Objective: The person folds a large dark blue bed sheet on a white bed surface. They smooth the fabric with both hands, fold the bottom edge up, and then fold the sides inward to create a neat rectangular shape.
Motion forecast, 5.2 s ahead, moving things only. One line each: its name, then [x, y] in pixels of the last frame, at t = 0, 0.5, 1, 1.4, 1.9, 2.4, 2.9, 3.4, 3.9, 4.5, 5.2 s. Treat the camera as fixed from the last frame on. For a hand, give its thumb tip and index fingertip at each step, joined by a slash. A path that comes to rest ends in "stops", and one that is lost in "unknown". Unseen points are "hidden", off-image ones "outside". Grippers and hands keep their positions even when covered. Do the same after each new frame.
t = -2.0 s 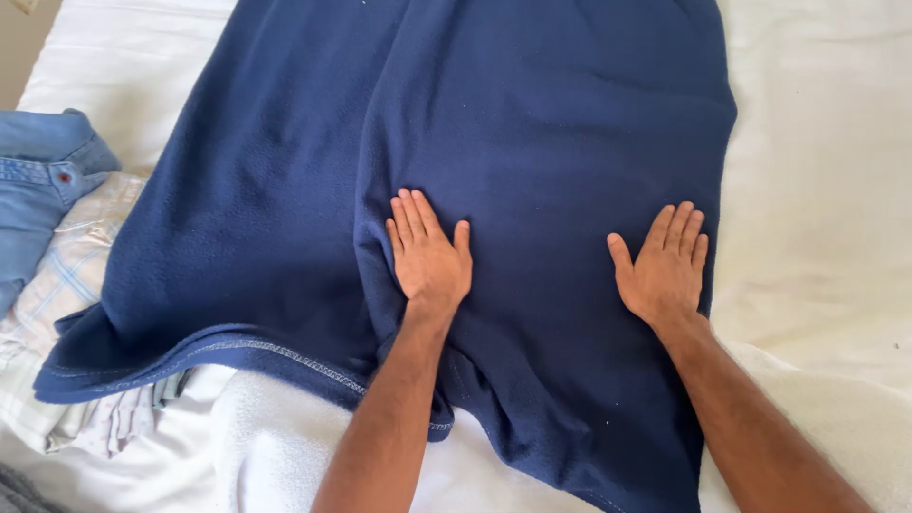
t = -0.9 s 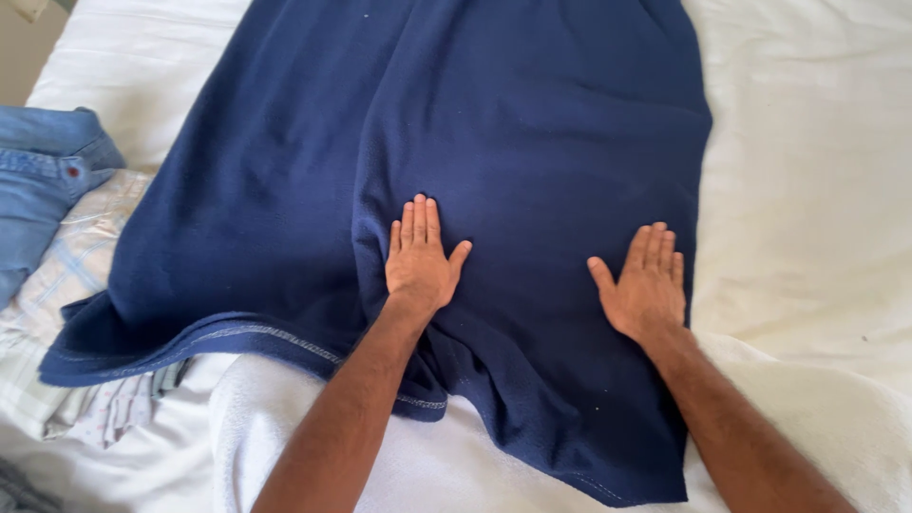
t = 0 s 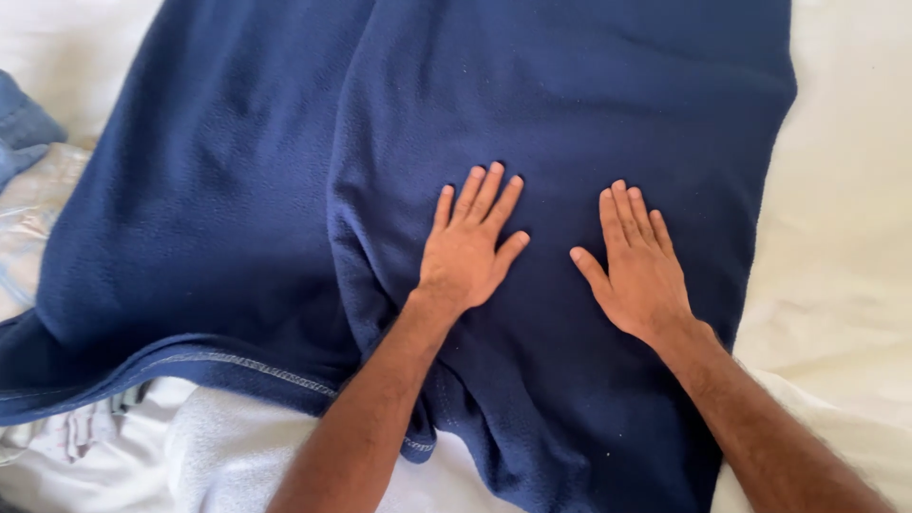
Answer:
dark blue fleece sheet: [435, 207] [435, 208] [425, 208] [421, 205] [424, 203] [418, 203] [434, 195] [426, 195] [435, 196] [434, 187] [439, 196]
left hand: [525, 236]/[516, 178] [479, 187]/[436, 142] [534, 234]/[527, 178] [484, 204]/[455, 156] [463, 193]/[410, 151] [524, 171]/[517, 122] [479, 150]/[452, 102] [532, 164]/[528, 113] [496, 147]/[478, 99] [474, 194]/[448, 147] [487, 227]/[446, 184]
right hand: [578, 248]/[611, 190] [606, 224]/[665, 178] [585, 249]/[617, 190] [599, 246]/[636, 193] [615, 235]/[669, 188] [564, 207]/[593, 149] [642, 178]/[700, 139] [584, 185]/[606, 133] [602, 171]/[637, 122] [623, 217]/[665, 169] [640, 245]/[682, 198]

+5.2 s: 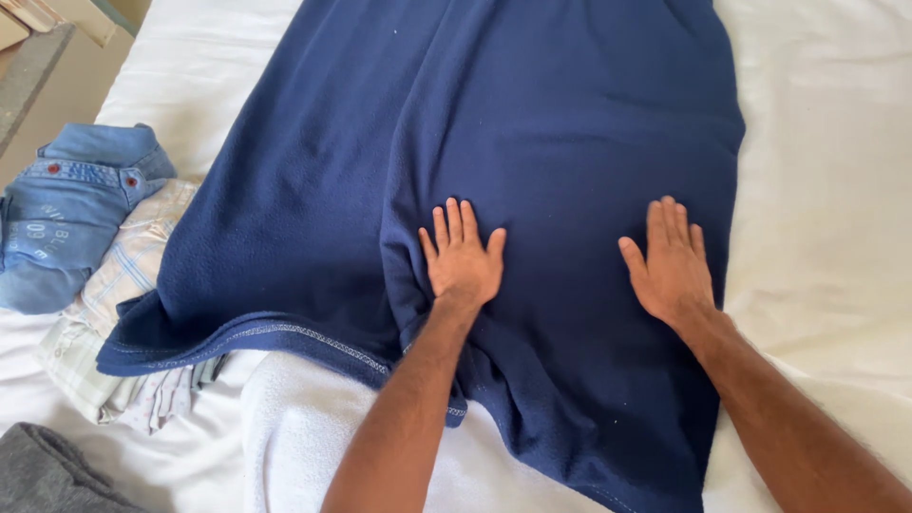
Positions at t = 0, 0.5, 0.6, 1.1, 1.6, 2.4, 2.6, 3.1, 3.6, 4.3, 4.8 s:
left hand: [499, 230]/[465, 197] [540, 243]/[528, 202] [531, 239]/[514, 199] [519, 241]/[480, 209] [536, 228]/[531, 185] [545, 210]/[540, 168] [536, 205]/[528, 164] [509, 204]/[475, 171] [548, 245]/[545, 201] [506, 235]/[462, 206] [522, 230]/[488, 193]
right hand: [626, 239]/[660, 202] [577, 255]/[601, 208] [575, 260]/[602, 215] [597, 256]/[641, 221] [574, 240]/[596, 197] [572, 222]/[581, 180] [573, 216]/[598, 170] [589, 222]/[624, 180] [579, 253]/[595, 209] [589, 256]/[626, 217] [584, 239]/[621, 198]

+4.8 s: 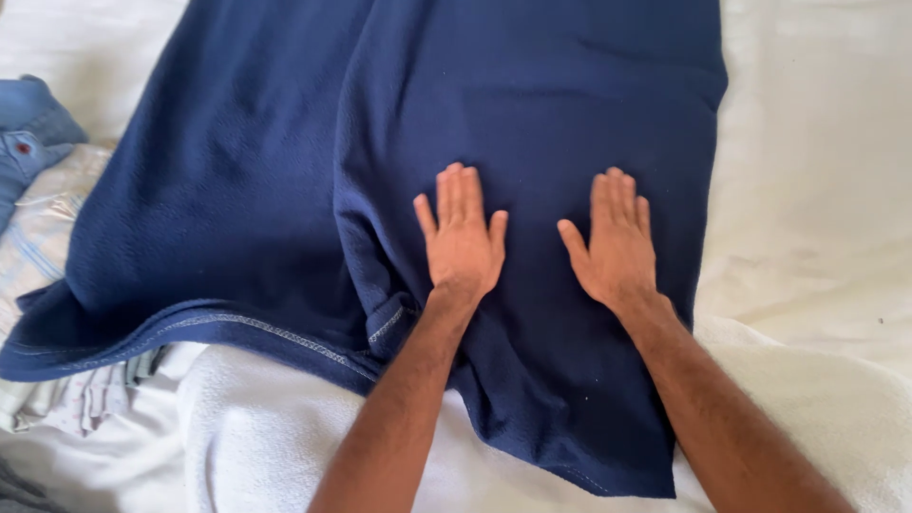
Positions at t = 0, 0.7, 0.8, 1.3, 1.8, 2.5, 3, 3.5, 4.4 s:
dark blue fleece sheet: [410, 188] [414, 190] [414, 188] [417, 186] [414, 193] [415, 186] [423, 186] [427, 190] [420, 167]
left hand: [498, 212]/[460, 171] [487, 193]/[456, 151] [481, 192]/[442, 153] [464, 192]/[409, 164] [508, 193]/[478, 146] [464, 164]/[430, 126] [454, 171]/[406, 138] [490, 177]/[470, 131] [453, 192]/[412, 156]
right hand: [565, 222]/[606, 175] [573, 216]/[605, 170] [576, 218]/[611, 173] [589, 215]/[634, 175] [563, 206]/[595, 160] [603, 183]/[638, 141] [617, 180]/[669, 146] [585, 189]/[614, 144] [622, 206]/[657, 164]

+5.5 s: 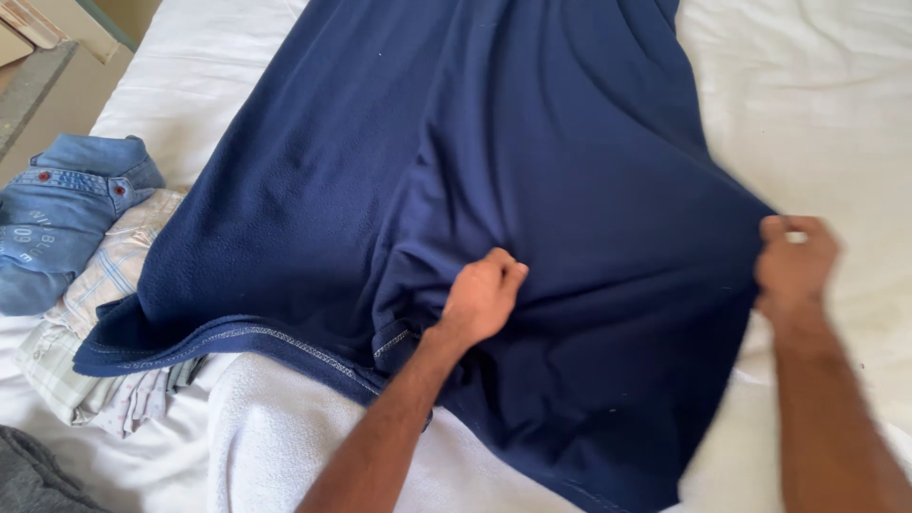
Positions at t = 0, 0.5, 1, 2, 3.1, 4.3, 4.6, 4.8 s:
dark blue fleece sheet: [463, 207] [501, 218] [494, 231] [496, 236] [509, 243] [501, 239] stops
left hand: [519, 264]/[508, 269] [584, 336]/[581, 330] [458, 334]/[458, 319] [465, 350]/[452, 349] [431, 247]/[389, 217] [504, 248]/[475, 210] [498, 240]/[457, 204] [523, 234]/[497, 192]
right hand: [769, 222]/[776, 227] [889, 287]/[889, 296] [592, 353]/[588, 314] [599, 366]/[611, 364] [628, 266]/[673, 236] [560, 263]/[585, 220] [561, 258]/[596, 216] [556, 248]/[575, 205]

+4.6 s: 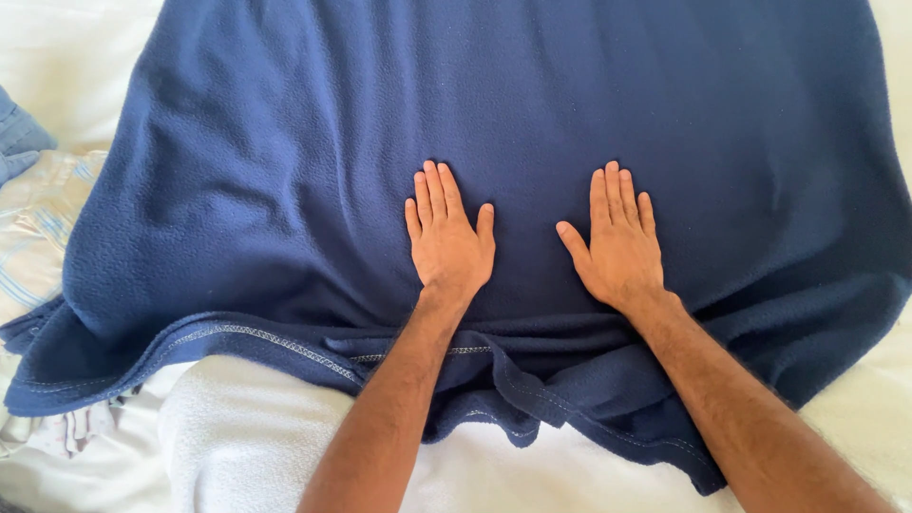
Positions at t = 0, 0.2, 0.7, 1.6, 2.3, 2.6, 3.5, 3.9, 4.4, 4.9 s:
left hand: [488, 206]/[437, 163] [518, 197]/[485, 147] [520, 187]/[491, 141] [540, 175]/[541, 122] [511, 182]/[471, 138] [510, 196]/[470, 150] [518, 154]/[498, 105] [506, 168]/[475, 124] [489, 197]/[454, 154] [477, 222]/[442, 178]
right hand: [562, 224]/[603, 173] [557, 213]/[579, 160] [546, 215]/[580, 156] [553, 181]/[572, 126] [560, 190]/[606, 145] [562, 196]/[612, 152] [561, 160]/[592, 108] [581, 179]/[616, 134] [591, 206]/[629, 162] [594, 226]/[636, 181]

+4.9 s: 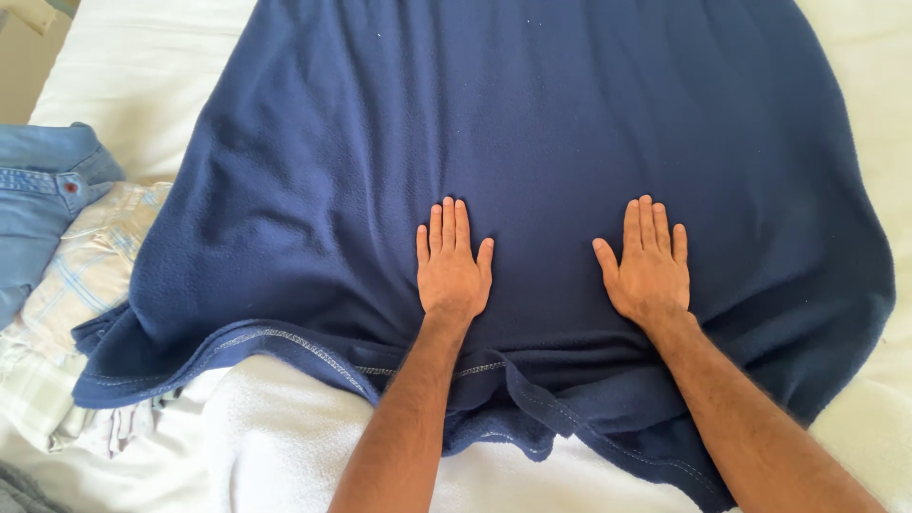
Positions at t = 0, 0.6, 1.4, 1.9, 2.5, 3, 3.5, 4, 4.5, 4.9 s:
dark blue fleece sheet: [510, 217] [496, 222] [496, 217] [503, 220] [507, 224] [505, 225] [488, 227] [497, 228] [499, 228] [488, 220]
left hand: [489, 240]/[456, 201] [535, 279]/[523, 233] [479, 267]/[428, 235] [442, 258]/[378, 241] [524, 240]/[507, 195] [472, 230]/[433, 190] [513, 206]/[479, 164] [491, 212]/[468, 171] [462, 206]/[423, 176] [494, 191]/[465, 153]
right hand: [598, 243]/[636, 202] [559, 285]/[580, 236] [587, 273]/[631, 235] [625, 256]/[687, 231] [569, 246]/[596, 199] [592, 232]/[631, 191] [562, 228]/[585, 181] [584, 227]/[623, 184] [600, 223]/[646, 187] [567, 201]/[598, 156]

